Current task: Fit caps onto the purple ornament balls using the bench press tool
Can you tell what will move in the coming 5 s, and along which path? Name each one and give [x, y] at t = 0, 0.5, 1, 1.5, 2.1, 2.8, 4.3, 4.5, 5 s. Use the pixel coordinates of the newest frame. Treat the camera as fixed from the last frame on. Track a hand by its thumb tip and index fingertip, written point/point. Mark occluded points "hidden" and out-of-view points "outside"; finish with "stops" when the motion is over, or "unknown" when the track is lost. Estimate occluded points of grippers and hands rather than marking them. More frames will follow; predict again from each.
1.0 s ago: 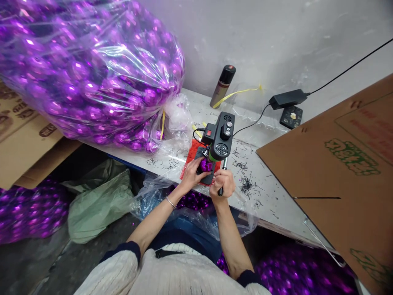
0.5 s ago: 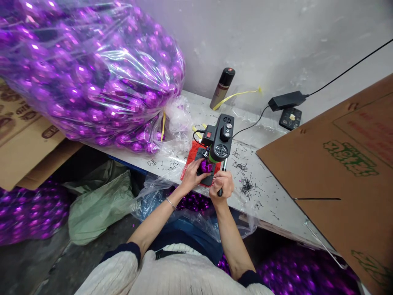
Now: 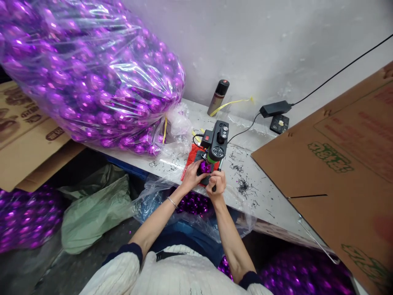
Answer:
black bench press lever handle: [214, 187] [225, 182] [223, 181] [222, 182] [227, 179] [230, 178] [220, 185] stops
shiny purple ornament ball: [205, 167] [197, 204] hidden hidden hidden hidden hidden hidden hidden
shiny purple ornament ball: hidden hidden hidden hidden [176, 152] [203, 166] stops
left hand: [208, 172]/[204, 160] [199, 215]/[198, 194] [171, 142]/[177, 138] [174, 139]/[172, 136] [171, 147]/[176, 146] [207, 172]/[201, 159] stops
right hand: [213, 177]/[209, 180] [222, 170]/[215, 175] [220, 170]/[214, 176] [219, 171]/[213, 177] [224, 166]/[217, 173] [226, 165]/[219, 171] [218, 175]/[212, 178] stops

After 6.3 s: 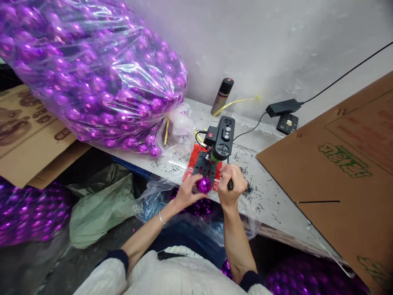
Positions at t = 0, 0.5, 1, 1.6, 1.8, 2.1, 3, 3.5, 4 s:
shiny purple ornament ball: hidden hidden hidden [191, 163] [200, 165] [204, 167] [207, 167] [193, 166] [206, 167]
left hand: [208, 199]/[204, 180] [182, 165]/[184, 166] [193, 132]/[190, 131] [191, 162]/[189, 157] [204, 168]/[198, 160] [208, 173]/[203, 161] [210, 175]/[205, 161] [193, 165]/[194, 164] [210, 173]/[205, 160]

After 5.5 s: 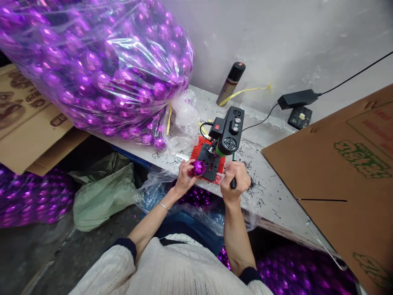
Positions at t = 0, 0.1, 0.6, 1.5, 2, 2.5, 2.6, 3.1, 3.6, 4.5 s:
black bench press lever handle: [233, 182] [233, 182] [234, 181] [234, 181] [233, 181] [230, 182] [226, 184] [225, 184] [224, 184] [230, 182]
shiny purple ornament ball: [199, 168] [197, 168] [202, 163] [203, 156] [209, 159] [210, 162] [210, 162] [210, 162] [210, 161] hidden
left hand: [201, 174]/[194, 167] [198, 173]/[191, 167] [205, 169]/[199, 158] [204, 158]/[201, 151] [211, 166]/[205, 152] [211, 169]/[208, 154] [211, 169]/[208, 154] [210, 169]/[208, 155] [209, 168]/[207, 155] [189, 176]/[190, 170]
right hand: [230, 168]/[223, 173] [230, 168]/[223, 173] [230, 167]/[223, 173] [230, 167]/[222, 171] [229, 168]/[222, 170] [226, 170]/[219, 172] [225, 171]/[218, 174] [224, 174]/[218, 176] [223, 175]/[217, 176] [230, 167]/[221, 174]

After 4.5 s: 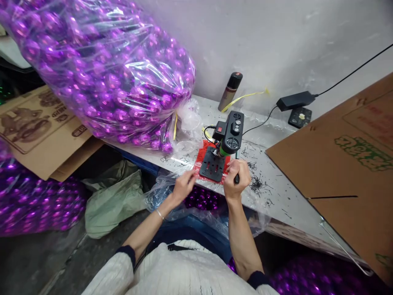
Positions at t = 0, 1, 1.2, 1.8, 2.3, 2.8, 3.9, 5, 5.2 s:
black bench press lever handle: [236, 178] [235, 177] [236, 178] [245, 170] [243, 172] [240, 176] [230, 181] [236, 177] [235, 178]
shiny purple ornament ball: hidden hidden [185, 138] [191, 151] [212, 162] [219, 161] [216, 161] [209, 188] [209, 188]
left hand: [196, 177]/[197, 172] [184, 130]/[182, 127] [186, 142]/[184, 134] [186, 148]/[190, 147] [214, 167]/[209, 155] [219, 170]/[215, 156] [219, 170]/[216, 157] [187, 133]/[187, 132] [181, 124]/[179, 117]
right hand: [235, 164]/[227, 171] [233, 165]/[226, 171] [233, 166]/[226, 171] [240, 157]/[233, 166] [239, 158]/[232, 167] [236, 163]/[229, 168] [228, 173]/[222, 176] [235, 165]/[227, 172] [234, 166]/[226, 172]

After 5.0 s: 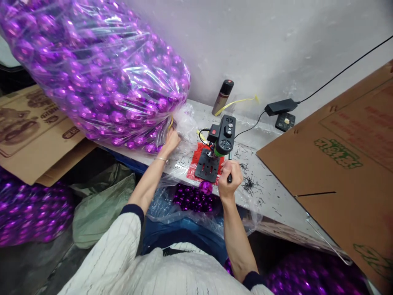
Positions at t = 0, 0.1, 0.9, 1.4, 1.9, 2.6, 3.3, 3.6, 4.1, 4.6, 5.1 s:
black bench press lever handle: [230, 177] [229, 178] [228, 178] [230, 177] [234, 174] [233, 175] [236, 174] [234, 175] [226, 180] [225, 182] [221, 182]
shiny purple ornament ball: hidden hidden hidden [179, 156] [198, 164] [201, 160] [208, 165] stops
left hand: [182, 136]/[183, 135] [177, 127]/[174, 120] unknown
right hand: [228, 165]/[221, 172] [227, 166]/[220, 172] [226, 167]/[220, 172] [226, 165]/[220, 170] [228, 162]/[223, 168] [228, 163]/[223, 169] [230, 161]/[224, 166] [229, 162]/[223, 166] [224, 171]/[218, 174] [223, 173]/[218, 176] [221, 173]/[216, 177]

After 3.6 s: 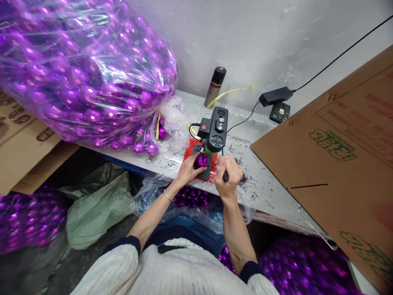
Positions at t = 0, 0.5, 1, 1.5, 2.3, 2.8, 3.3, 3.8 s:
black bench press lever handle: [225, 175] [217, 180] [217, 181] [213, 182] [221, 178] [220, 178] [225, 175] [224, 177]
shiny purple ornament ball: hidden hidden hidden hidden hidden [162, 136] [192, 159] [203, 161]
left hand: [206, 167]/[203, 153] [205, 168]/[202, 154] [206, 169]/[202, 155] [205, 168]/[202, 155] [169, 142]/[169, 136] [165, 137]/[163, 132] [194, 159]/[191, 152] [206, 167]/[202, 156]
right hand: [220, 162]/[213, 166] [215, 170]/[209, 174] [215, 172]/[209, 175] [213, 172]/[208, 176] [217, 165]/[211, 171] [217, 165]/[211, 171] [220, 161]/[214, 168] [219, 163]/[212, 167]

